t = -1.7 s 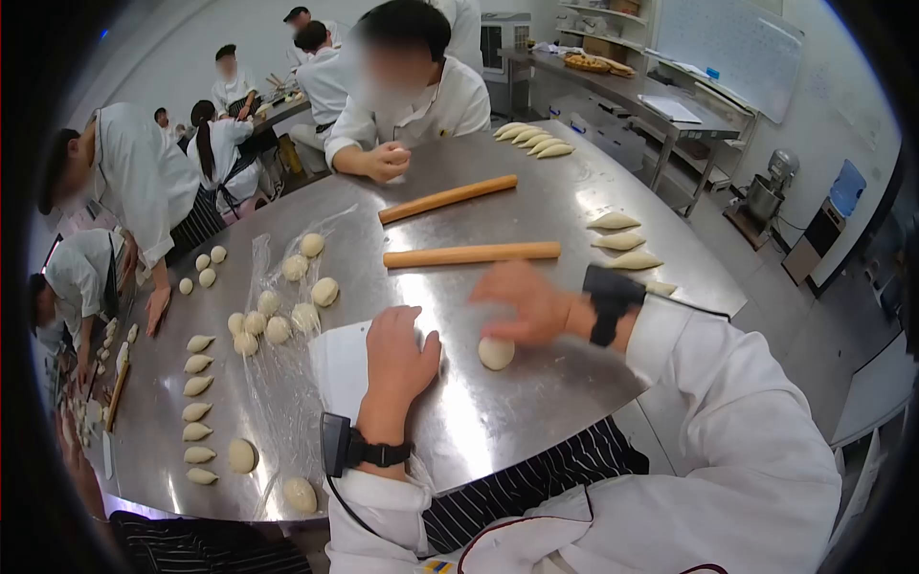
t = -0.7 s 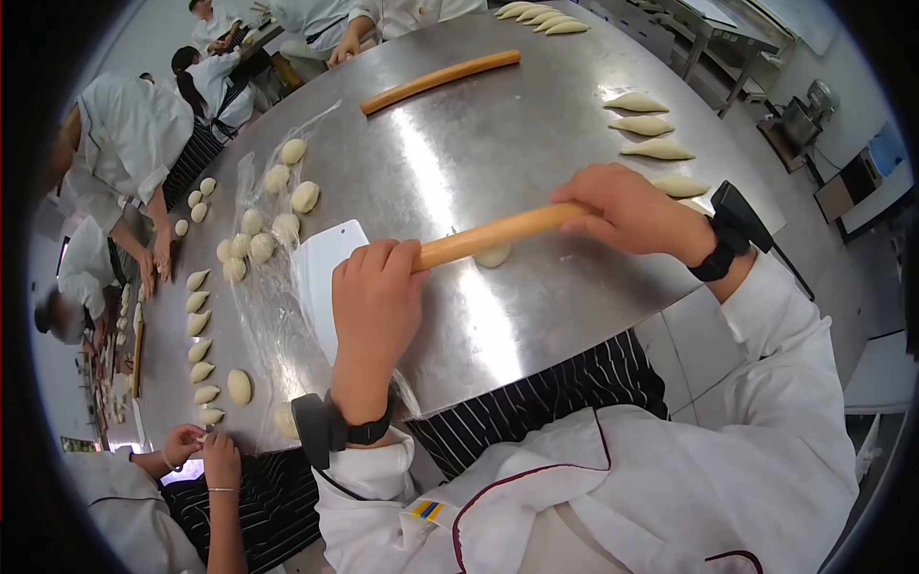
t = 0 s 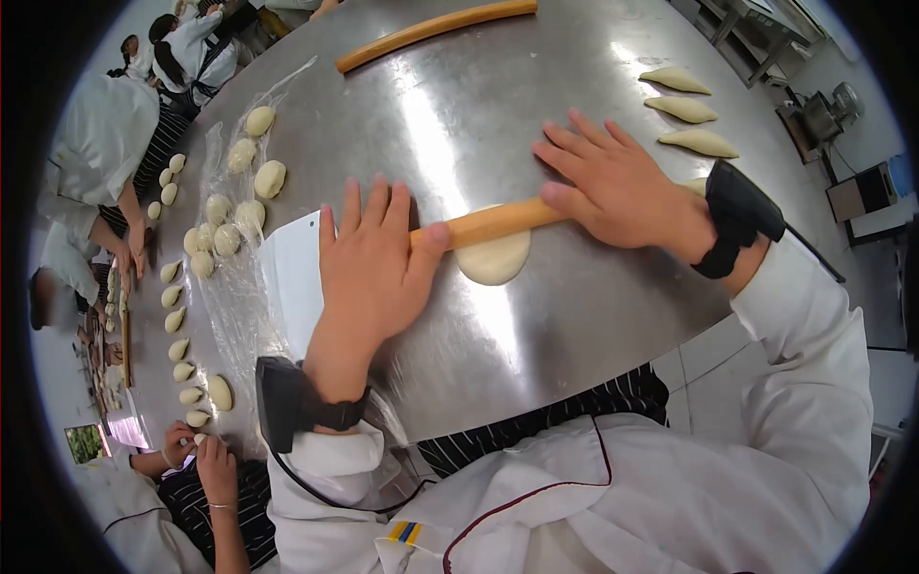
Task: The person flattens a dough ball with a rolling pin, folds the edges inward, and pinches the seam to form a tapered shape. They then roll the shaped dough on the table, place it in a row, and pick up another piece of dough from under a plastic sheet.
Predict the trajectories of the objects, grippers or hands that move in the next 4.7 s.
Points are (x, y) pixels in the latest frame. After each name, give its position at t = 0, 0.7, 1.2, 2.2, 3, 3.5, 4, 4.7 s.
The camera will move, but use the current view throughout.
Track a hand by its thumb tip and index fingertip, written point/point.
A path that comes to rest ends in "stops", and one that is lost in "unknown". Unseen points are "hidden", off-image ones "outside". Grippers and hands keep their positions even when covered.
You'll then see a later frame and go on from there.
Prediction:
straight wooden rolling pin: (495, 222) (479, 170) (501, 275) (472, 170) (486, 209) (486, 164) (471, 176) (453, 160)
piece of pale dough: (492, 248) (490, 232) (490, 232) (490, 232) (489, 228) (489, 231) (487, 223) (489, 230)
left hand: (434, 228)/(393, 190) (402, 211)/(392, 190) (425, 301)/(405, 260) (413, 178)/(398, 166) (454, 298)/(401, 226) (409, 141)/(375, 127) (393, 204)/(386, 170) (446, 219)/(392, 164)
right hand: (545, 197)/(547, 143) (552, 163)/(547, 136) (595, 247)/(593, 211) (538, 148)/(536, 124) (577, 250)/(564, 182) (512, 124)/(514, 84) (557, 149)/(548, 119) (535, 166)/(536, 115)

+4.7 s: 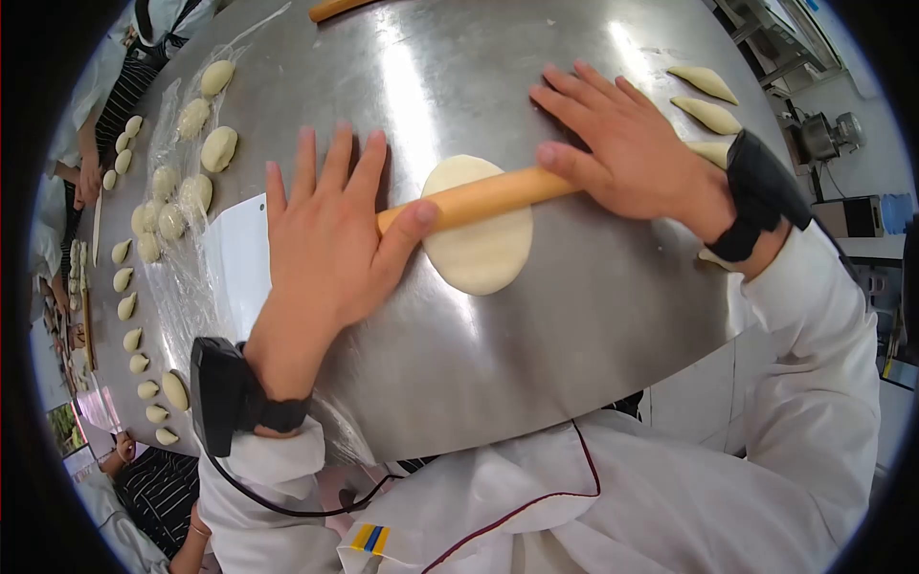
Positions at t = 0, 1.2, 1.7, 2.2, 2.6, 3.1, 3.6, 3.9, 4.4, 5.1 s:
straight wooden rolling pin: (481, 198) outside stops
piece of pale dough: (477, 230) (477, 215) (480, 221) (481, 227) (479, 230) (488, 259) (441, 259) (410, 45) (421, 111) (461, 167)
left hand: (426, 214)/(363, 137) (433, 185)/(420, 173) (446, 170)/(432, 168) (449, 178)/(446, 166) (455, 201)/(448, 169) (453, 247)/(442, 223) (251, 255)/(209, 162) (187, 52)/(195, 34) (362, 84)/(346, 80) (421, 237)/(435, 224)
right hand: (544, 159)/(549, 94) (486, 158)/(495, 131) (468, 169)/(476, 139) (486, 207)/(466, 175) (492, 211)/(464, 192) (511, 255)/(481, 220) (642, 340)/(559, 28) unknown

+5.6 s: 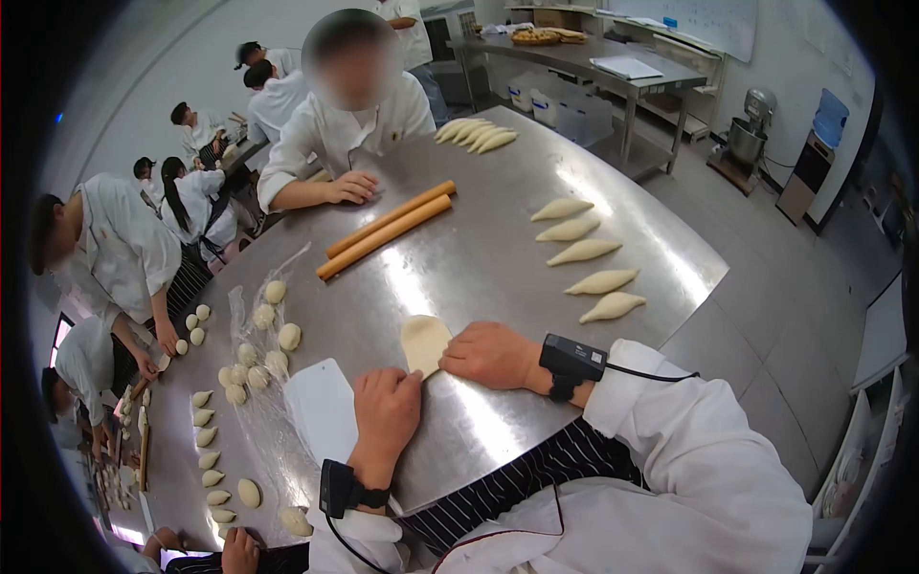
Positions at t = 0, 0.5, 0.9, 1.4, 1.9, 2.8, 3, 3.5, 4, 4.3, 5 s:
left hand: (415, 383)/(418, 377) (419, 387)/(422, 380) (416, 388)/(422, 379) (415, 392)/(424, 380) (416, 396)/(423, 385) (438, 409)/(436, 382) (435, 412)/(423, 385) (443, 413)/(439, 387) stops
right hand: (458, 370)/(450, 364) (461, 372)/(462, 369) (465, 377)/(456, 371) (465, 375)/(460, 372) (467, 379)/(459, 376) (472, 387)/(464, 383) (458, 394)/(443, 390) (463, 393)/(455, 389) (463, 396)/(461, 390) (464, 398)/(458, 390) (465, 401)/(464, 396)

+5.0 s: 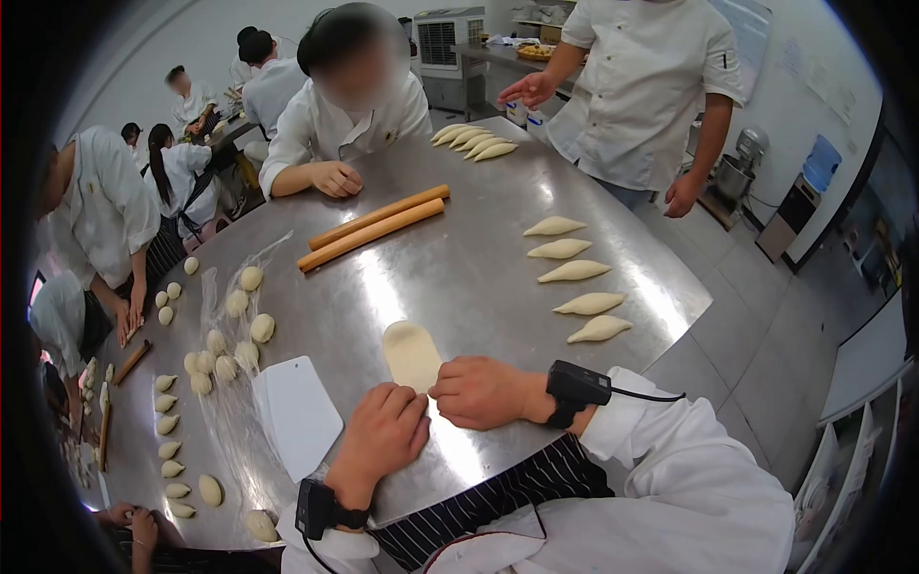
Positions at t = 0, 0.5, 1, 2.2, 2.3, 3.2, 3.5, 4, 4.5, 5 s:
left hand: (423, 422)/(423, 402) (425, 421)/(424, 399) (398, 405)/(395, 386) (426, 435)/(416, 400) (428, 438)/(419, 401) (395, 334)/(385, 322) (395, 337)/(385, 330) (391, 349)/(393, 333) (410, 370)/(411, 361) (398, 366)/(403, 345)
right hand: (447, 414)/(447, 408) (446, 412)/(447, 406) (450, 371)/(450, 366) (449, 428)/(449, 407) (454, 434)/(455, 413) (407, 332)/(406, 321) (407, 329)/(405, 320) (412, 339)/(410, 334) (418, 360)/(418, 357) (422, 350)/(412, 347)

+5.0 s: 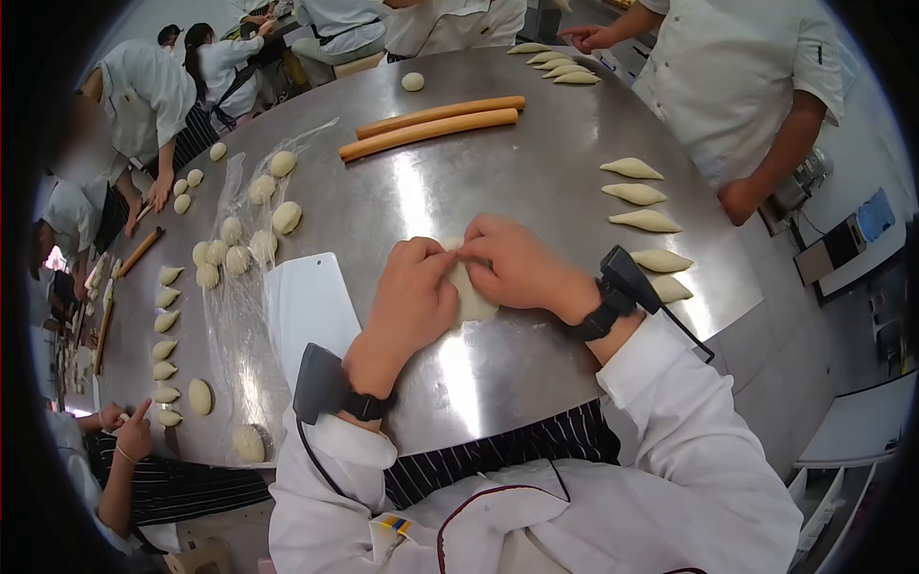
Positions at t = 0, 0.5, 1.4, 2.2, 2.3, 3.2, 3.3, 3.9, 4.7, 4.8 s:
left hand: (441, 280)/(452, 257) (440, 281)/(453, 261) (459, 288)/(458, 278) (429, 283)/(445, 271) (438, 289)/(452, 277) (449, 315)/(466, 293) (453, 321)/(468, 302) (425, 311)/(451, 291) (427, 331)/(455, 305) (432, 336)/(463, 309)
right hand: (473, 267)/(461, 261) (483, 258)/(473, 250) (471, 270)/(465, 264) (482, 270)/(472, 267) (483, 279)/(473, 275) (491, 294)/(471, 290) (492, 303)/(471, 299) (500, 286)/(479, 281) (508, 297)/(484, 293) (514, 304)/(482, 299)

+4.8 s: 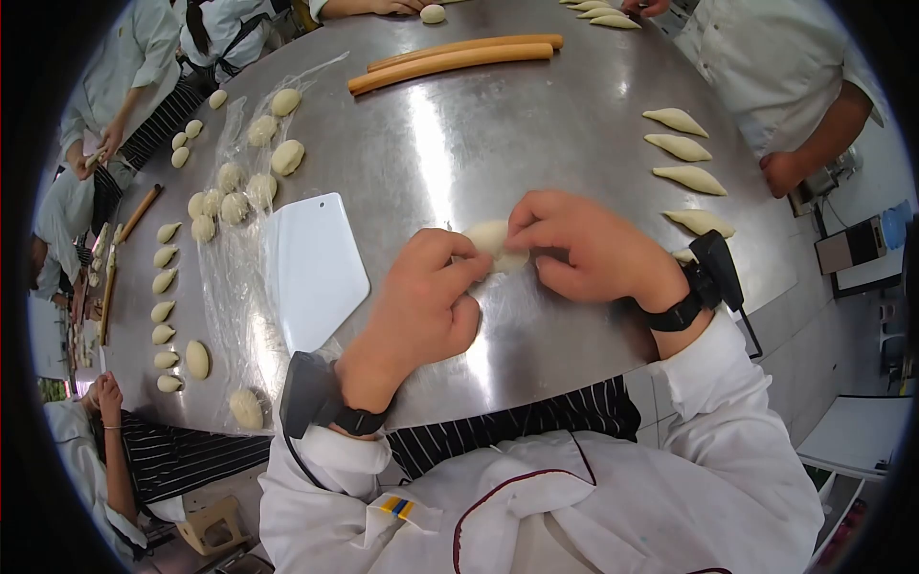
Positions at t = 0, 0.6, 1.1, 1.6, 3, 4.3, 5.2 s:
piece of pale dough: (495, 244) (489, 252) (485, 247) (487, 259) (515, 307) (498, 266) (500, 287)
left hand: (452, 292)/(490, 262) (427, 274)/(451, 248) (464, 308)/(493, 275) (451, 284)/(461, 245) (536, 370)/(478, 269) (509, 333)/(468, 223) (507, 345)/(456, 240)
right hand: (550, 259)/(514, 251) (548, 245)/(524, 238) (531, 281)/(508, 275) (534, 259)/(514, 223) (508, 378)/(527, 259) (484, 290)/(519, 199) (509, 350)/(522, 241)

